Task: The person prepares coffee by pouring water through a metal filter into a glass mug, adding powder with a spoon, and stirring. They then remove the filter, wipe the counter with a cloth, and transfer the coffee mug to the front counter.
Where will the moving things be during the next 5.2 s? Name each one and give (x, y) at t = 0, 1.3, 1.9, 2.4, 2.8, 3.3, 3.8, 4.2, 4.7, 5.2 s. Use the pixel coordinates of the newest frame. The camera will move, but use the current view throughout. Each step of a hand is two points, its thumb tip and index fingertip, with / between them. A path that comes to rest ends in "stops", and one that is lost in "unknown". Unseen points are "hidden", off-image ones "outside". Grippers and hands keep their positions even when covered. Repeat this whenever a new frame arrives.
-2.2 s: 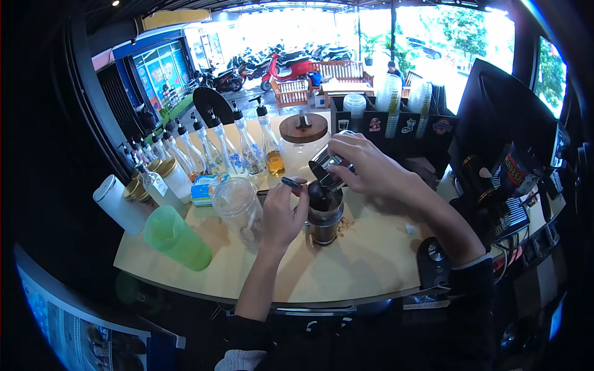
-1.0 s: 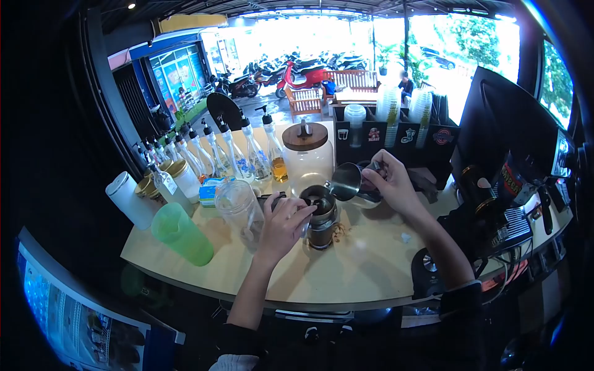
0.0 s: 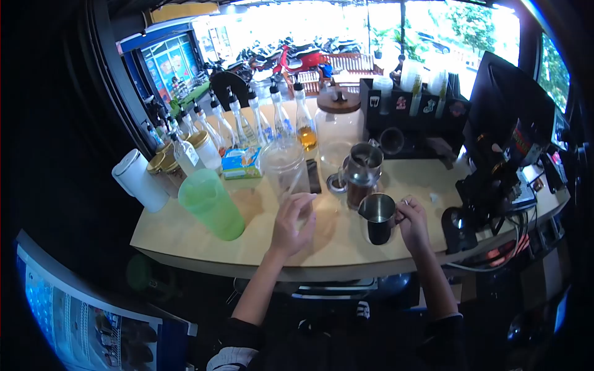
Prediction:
stainless steel pitcher: (378, 218) (264, 232) stops
left hand: (313, 211)/(312, 193) (228, 213)/(190, 191) (224, 219)/(190, 189) (222, 218)/(191, 186) (221, 214)/(191, 184) (218, 212)/(187, 183) stops
right hand: (398, 201)/(402, 205) (284, 221)/(284, 225) stops

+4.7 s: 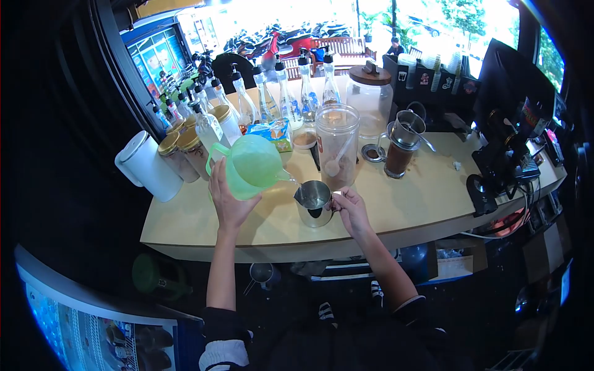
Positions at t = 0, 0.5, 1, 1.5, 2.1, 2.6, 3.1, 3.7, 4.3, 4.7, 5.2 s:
stainless steel pitcher: (314, 203) (314, 204) (314, 203) (314, 204) (314, 203) (314, 203) (327, 204) (428, 185) (453, 120) (439, 110) (434, 106)
green plastic jug: (251, 167) (252, 167) (252, 167) (254, 167) (259, 170) (259, 175) stops
left hand: (256, 189)/(224, 155) (254, 188)/(224, 156) (256, 190)/(225, 156) (260, 190)/(227, 155) (281, 186)/(235, 155) (282, 188)/(239, 163) (275, 195)/(232, 174) (389, 182)/(386, 163) (422, 142)/(391, 110) (422, 138)/(402, 115) (421, 140)/(399, 114)
right hand: (335, 191)/(338, 197) (336, 191)/(338, 197) (335, 191)/(338, 196) (336, 191)/(339, 197) (336, 191)/(338, 197) (335, 192)/(339, 199) (350, 190)/(353, 195) (450, 176)/(453, 181) (467, 108)/(473, 114) (450, 94)/(454, 98) (440, 89)/(445, 91)

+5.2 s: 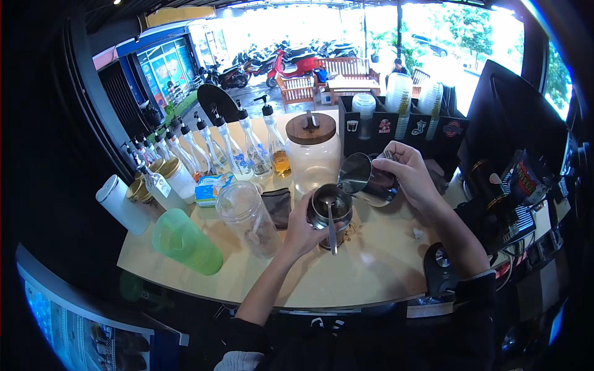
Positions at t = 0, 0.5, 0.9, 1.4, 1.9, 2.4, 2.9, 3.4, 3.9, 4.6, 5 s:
stainless steel pitcher: (368, 179) (362, 176) (371, 172) (362, 176) (351, 180) (351, 181) (346, 180) (385, 212) (382, 225) stops
metal spoon: (332, 227) (333, 226) (327, 214) (301, 201) (306, 202) (304, 202) (300, 203) (309, 204) (313, 203) (350, 208) (355, 206)
left hand: (343, 223)/(322, 187) (338, 229)/(339, 216) (328, 221)/(332, 207) (308, 197)/(310, 189) (311, 199)/(313, 190) (312, 198)/(312, 190) (306, 201)/(305, 193) (312, 203)/(313, 194) (314, 203)/(316, 196) (332, 217)/(307, 188) (347, 220)/(325, 190)
right hand: (375, 157)/(384, 159) (370, 159)/(380, 160) (372, 155)/(382, 157) (372, 157)/(382, 160) (372, 160)/(383, 163) (383, 163)/(393, 163) (380, 158)/(389, 160) (402, 196)/(409, 202) (406, 206)/(409, 205) (350, 207)/(348, 197) (347, 208)/(343, 204)

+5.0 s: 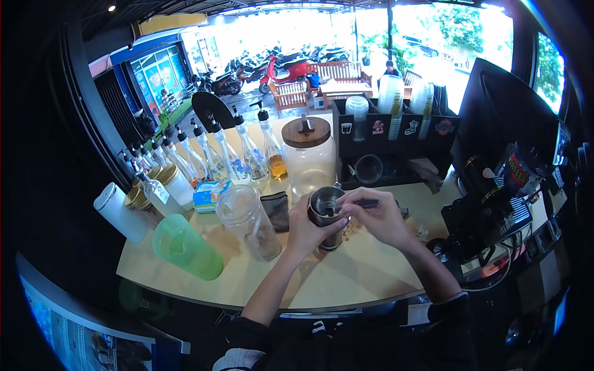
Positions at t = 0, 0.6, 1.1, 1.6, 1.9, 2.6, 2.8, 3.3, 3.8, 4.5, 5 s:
metal spoon: (353, 204) (345, 191) (355, 188) (348, 188) (351, 185) (340, 184) (337, 186) (348, 185) (350, 183) (340, 193) (352, 180)
left hand: (345, 219)/(322, 191) (341, 218)/(324, 183) (331, 219)/(326, 176) (329, 220)/(331, 176) (326, 220)/(330, 177) (329, 225)/(328, 180) (330, 223)/(328, 178) (331, 221)/(329, 177) (328, 220)/(323, 177) (332, 223)/(331, 178) (332, 215)/(321, 175)
right hand: (345, 206)/(340, 203) (350, 199)/(344, 194) (361, 190)/(351, 189) (358, 181)/(349, 181) (357, 182)/(351, 184) (340, 178)/(338, 180) (334, 187)/(331, 190) (349, 171)/(345, 176) (351, 170)/(345, 176) (337, 186)/(336, 190) (354, 168)/(352, 170)

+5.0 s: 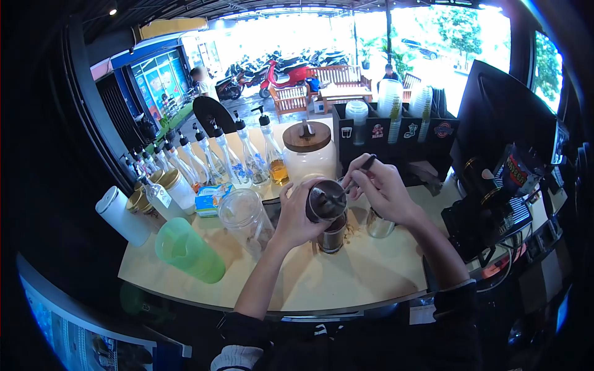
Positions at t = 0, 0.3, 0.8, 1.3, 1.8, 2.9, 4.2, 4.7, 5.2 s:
stainless steel pitcher: (381, 224) (381, 224) (381, 224) (381, 224) (381, 224) (385, 216) (366, 179) (365, 178) (358, 171)
metal spoon: (352, 183) (348, 195) (356, 199) (382, 210) (363, 241) stops
right hand: (354, 172)/(352, 173) (353, 186)/(350, 185) (358, 192)/(354, 195) (390, 210)/(384, 202) (368, 254)/(360, 246) (401, 205)/(400, 213) (373, 164)/(386, 166) (372, 161)/(386, 163) (359, 153)/(377, 153)

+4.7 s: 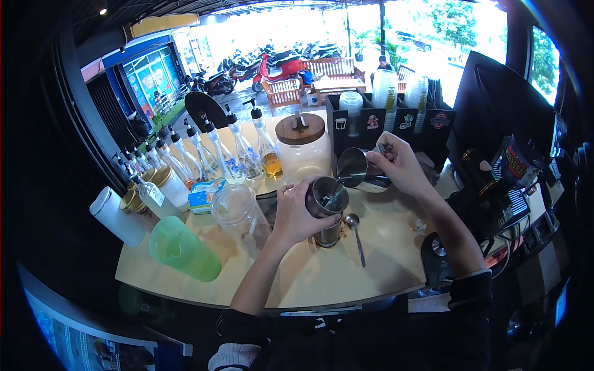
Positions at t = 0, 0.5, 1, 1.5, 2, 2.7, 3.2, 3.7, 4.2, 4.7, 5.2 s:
stainless steel pitcher: (363, 171) (355, 164) (356, 160) (378, 172) (387, 196) (382, 211) (385, 217) (387, 218) stops
metal coffee drip filter: (327, 198) (327, 198) (324, 197) (321, 188) (321, 182) (321, 192) (325, 198) (329, 203) (324, 201) (325, 201) (327, 205)
left hand: (338, 216)/(321, 176) (339, 215)/(320, 176) (336, 213)/(317, 178) (329, 204)/(313, 169) (332, 198)/(313, 161) (333, 206)/(313, 173) (337, 212)/(316, 177) (336, 218)/(316, 181) (334, 211)/(310, 179) (336, 212)/(312, 179) (330, 215)/(298, 179)
right hand: (368, 153)/(383, 154) (355, 144)/(373, 144) (358, 141)/(374, 145) (382, 146)/(390, 152) (392, 178)/(399, 184) (395, 199)/(397, 206) (394, 206)/(393, 215) (392, 208)/(394, 217) (392, 209)/(393, 217) (392, 210)/(393, 218) (391, 209)/(394, 209)

